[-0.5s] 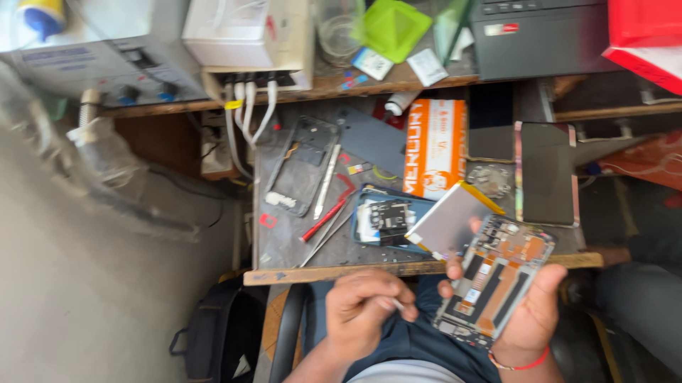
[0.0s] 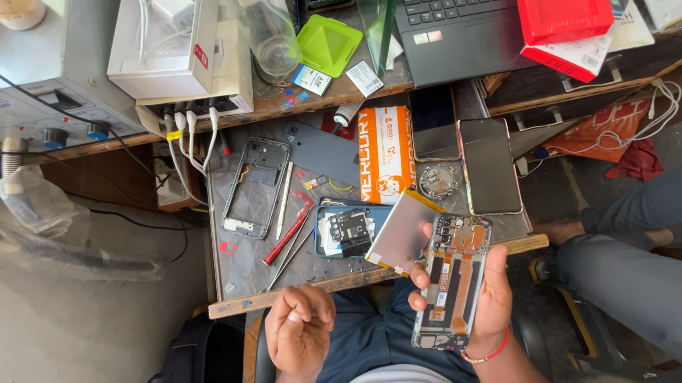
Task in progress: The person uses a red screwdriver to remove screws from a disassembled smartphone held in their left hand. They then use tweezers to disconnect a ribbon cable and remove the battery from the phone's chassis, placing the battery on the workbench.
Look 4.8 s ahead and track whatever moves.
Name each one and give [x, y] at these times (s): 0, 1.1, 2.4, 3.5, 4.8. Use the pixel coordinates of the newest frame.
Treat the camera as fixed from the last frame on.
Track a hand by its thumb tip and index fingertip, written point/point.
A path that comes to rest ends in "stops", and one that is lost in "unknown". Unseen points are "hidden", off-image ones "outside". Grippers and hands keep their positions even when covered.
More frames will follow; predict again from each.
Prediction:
disassembled smartphone chassis: [452, 282] [443, 280] [429, 284] [439, 275] [422, 298]
silver phone battery with yellow edges: [405, 231] [396, 230] [385, 233] [397, 225] [351, 256]
small scrap of adhesive tape: [294, 316] [362, 287] hidden [349, 268] hidden
left hand: [296, 311]/[306, 317] [361, 295]/[346, 291] [380, 287]/[377, 285] [348, 275]/[351, 277] [338, 269]/[342, 251]
right hand: [507, 249]/[440, 223] [494, 244]/[431, 222] [486, 254]/[405, 234] [487, 237]/[419, 222] [470, 256]/[391, 252]

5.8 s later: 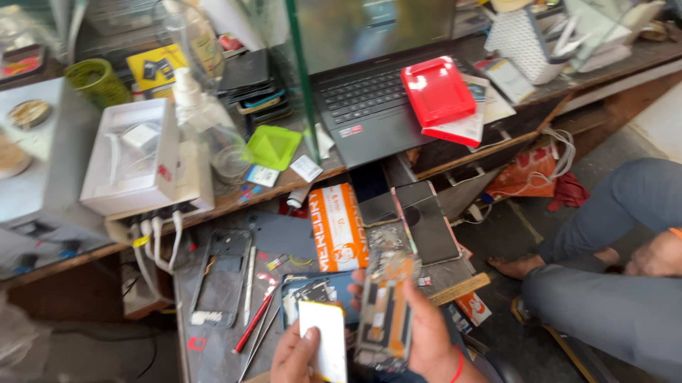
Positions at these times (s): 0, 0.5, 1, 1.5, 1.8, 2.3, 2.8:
disassembled smartphone chassis: [386, 311] [431, 288] [404, 282] stops
silver phone battery with yellow edges: [324, 340] [249, 274] [221, 310] [226, 337] [235, 336] [193, 332] [186, 365]
left hand: [314, 327]/[328, 305] [244, 270]/[242, 259] [210, 311]/[201, 300] [216, 359]/[223, 357] [226, 357]/[232, 354] [190, 336]/[182, 332] outside/[170, 367]
right hand: [411, 278]/[365, 274] [459, 269]/[425, 246] [430, 259]/[397, 240] [427, 258]/[395, 238] [426, 259]/[397, 239] [426, 259]/[396, 238] [424, 262]/[395, 243]

